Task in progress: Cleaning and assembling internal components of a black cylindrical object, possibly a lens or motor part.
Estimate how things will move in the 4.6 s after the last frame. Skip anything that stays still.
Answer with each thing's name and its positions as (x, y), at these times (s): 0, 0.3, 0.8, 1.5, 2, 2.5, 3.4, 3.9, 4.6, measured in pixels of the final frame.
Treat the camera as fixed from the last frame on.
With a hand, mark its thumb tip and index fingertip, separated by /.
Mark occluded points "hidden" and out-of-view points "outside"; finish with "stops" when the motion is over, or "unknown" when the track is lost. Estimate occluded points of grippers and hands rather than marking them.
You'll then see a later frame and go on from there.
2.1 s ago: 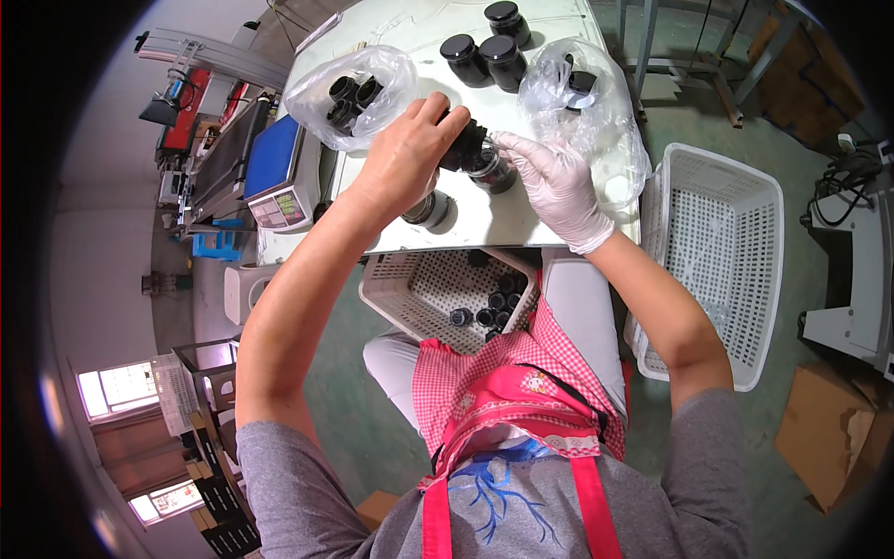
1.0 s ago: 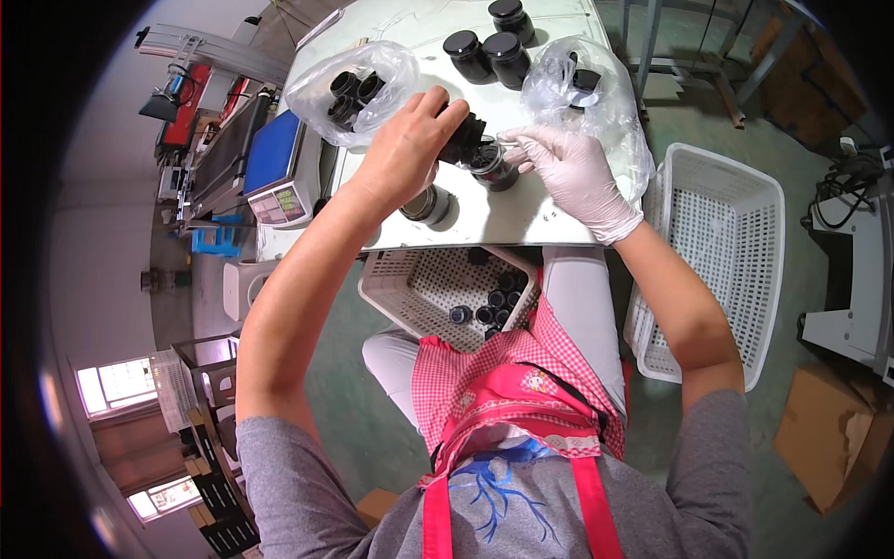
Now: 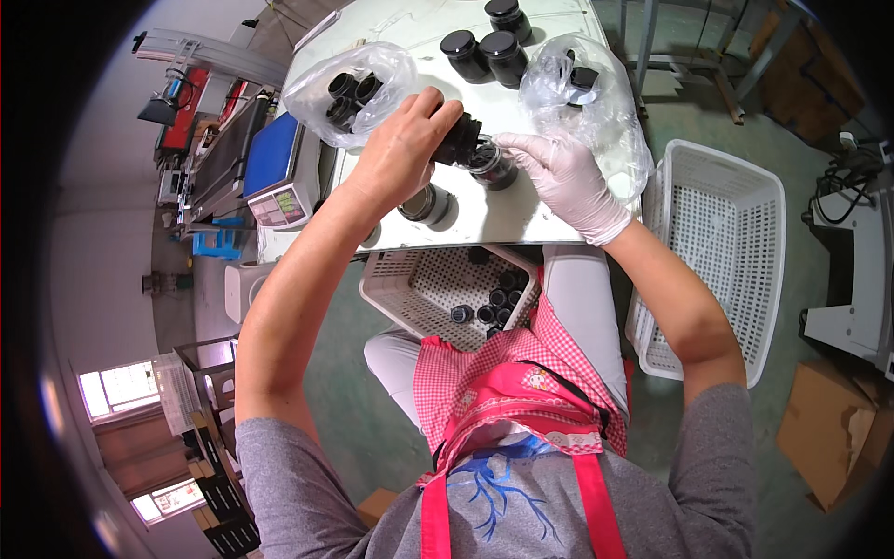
thin metal spatula: (487, 137) (499, 142) (495, 142) (493, 146) (489, 144) (491, 139) (505, 152) stops
right hand: (516, 154)/(503, 138) (535, 152)/(519, 137) (529, 158)/(514, 139) (525, 163)/(513, 147) (524, 158)/(513, 143) (525, 153)/(512, 139) (541, 168)/(528, 153) (537, 161)/(523, 148) (534, 161)/(522, 150)

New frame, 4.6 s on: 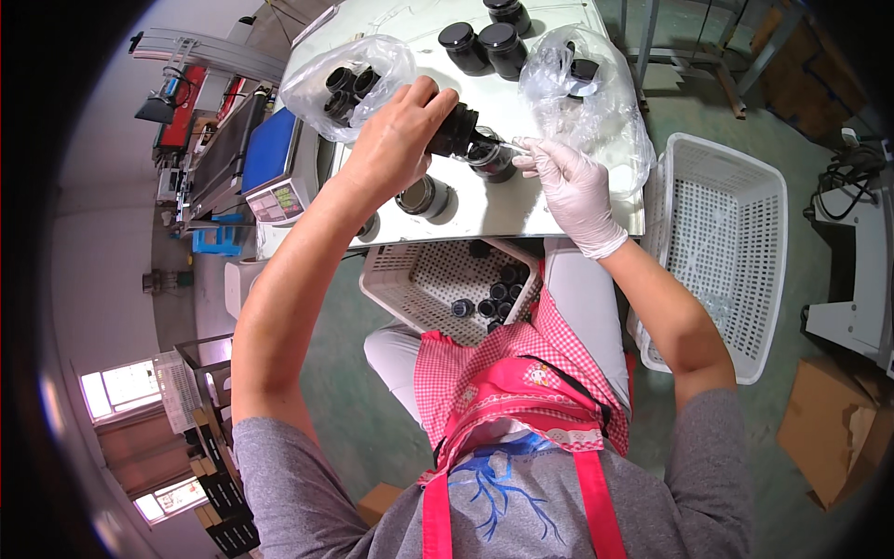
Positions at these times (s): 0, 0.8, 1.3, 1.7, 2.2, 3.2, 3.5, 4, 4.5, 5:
thin metal spatula: (503, 143) (492, 135) (490, 130) (484, 141) (482, 132) (478, 128) (480, 141) (478, 132) (488, 130) (496, 126)
right hand: (535, 153)/(523, 142) (529, 142)/(513, 135) (523, 126)/(498, 129) (511, 144)/(495, 130) (510, 132)/(491, 133) (513, 144)/(487, 129) (521, 156)/(493, 145) (521, 155)/(492, 133) (528, 144)/(505, 128) (544, 147)/(523, 129)

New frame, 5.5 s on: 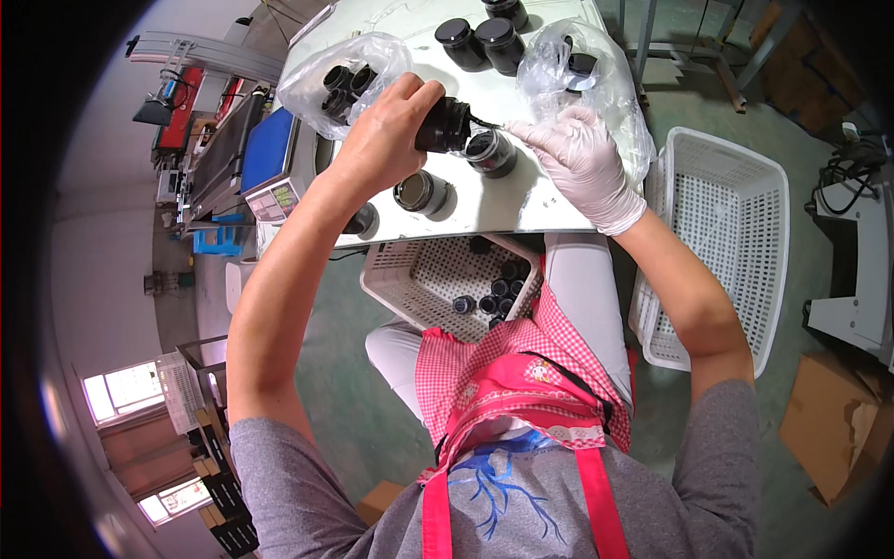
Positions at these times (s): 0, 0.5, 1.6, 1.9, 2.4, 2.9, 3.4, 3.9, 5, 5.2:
black plastic jar: (440, 123) (448, 126) (449, 121) (452, 121) (449, 120) (449, 120) (450, 123) (451, 122) (454, 124) (458, 124)
thin metal spatula: (490, 126) (484, 127) (491, 132) (485, 136) (488, 125) (498, 137) (498, 142) (486, 140) (491, 131) (493, 141)
left hand: (415, 149)/(440, 97) (416, 144)/(450, 100) (417, 139)/(455, 94) (419, 139)/(458, 93) (416, 138)/(456, 93) (417, 134)/(455, 93) (420, 129)/(455, 97) (422, 125)/(455, 95) (421, 132)/(460, 95) (426, 136)/(466, 96)
right hand: (535, 142)/(511, 128) (517, 140)/(495, 128) (528, 150)/(512, 138) (510, 152)/(496, 140) (519, 143)/(505, 131) (535, 158)/(521, 145) (536, 164)/(522, 152) (519, 158)/(503, 147) stops

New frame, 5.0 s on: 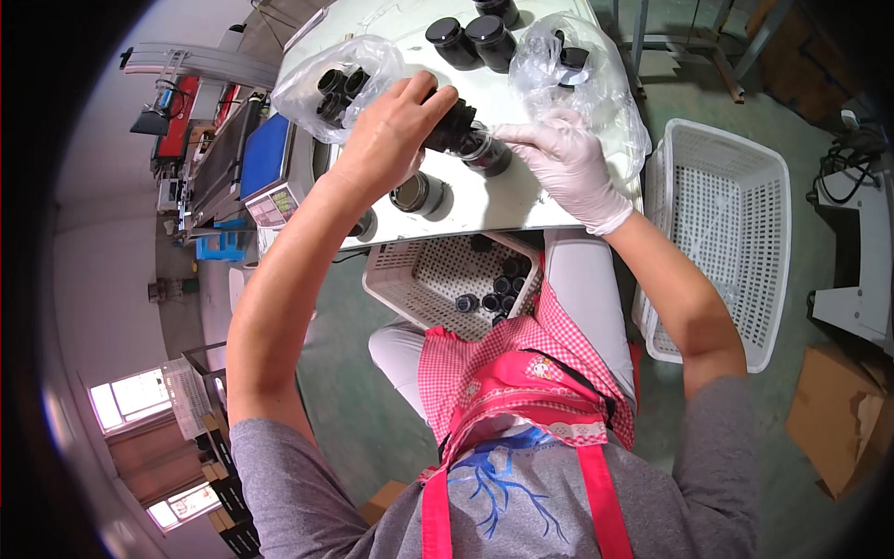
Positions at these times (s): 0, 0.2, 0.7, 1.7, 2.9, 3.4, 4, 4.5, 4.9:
thin metal spatula: (483, 129) (486, 139) (483, 129) (499, 144) (482, 140) (482, 131) (490, 130) (495, 134) (500, 144)
right hand: (517, 150)/(502, 140) (514, 155)/(501, 145) (520, 145)/(503, 133) (538, 167)/(523, 154) (508, 156)/(493, 144) (519, 151)/(503, 140) (531, 152)/(517, 140) (538, 158)/(523, 145) (548, 169)/(531, 157)

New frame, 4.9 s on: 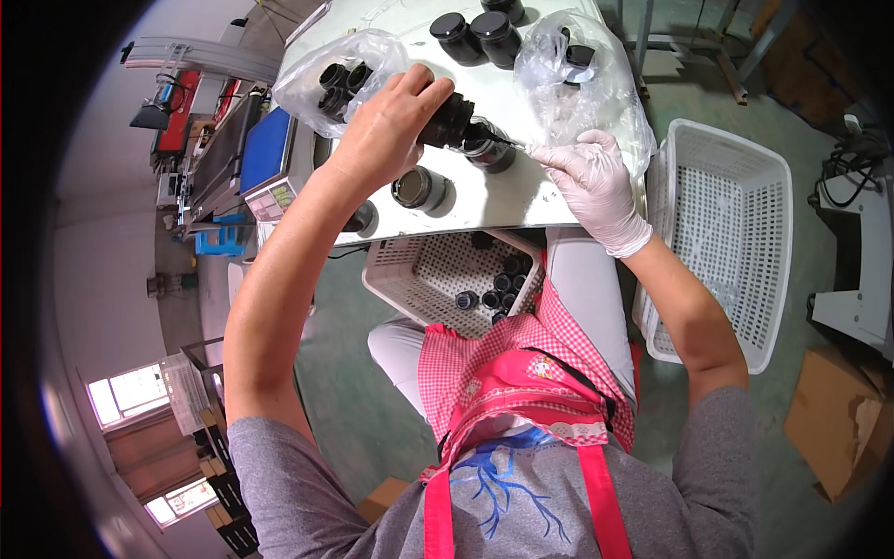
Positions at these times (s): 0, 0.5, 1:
thin metal spatula: (506, 141) (505, 136) (490, 127)
right hand: (553, 168)/(536, 154) (547, 159)/(537, 149) (527, 146)/(512, 132)

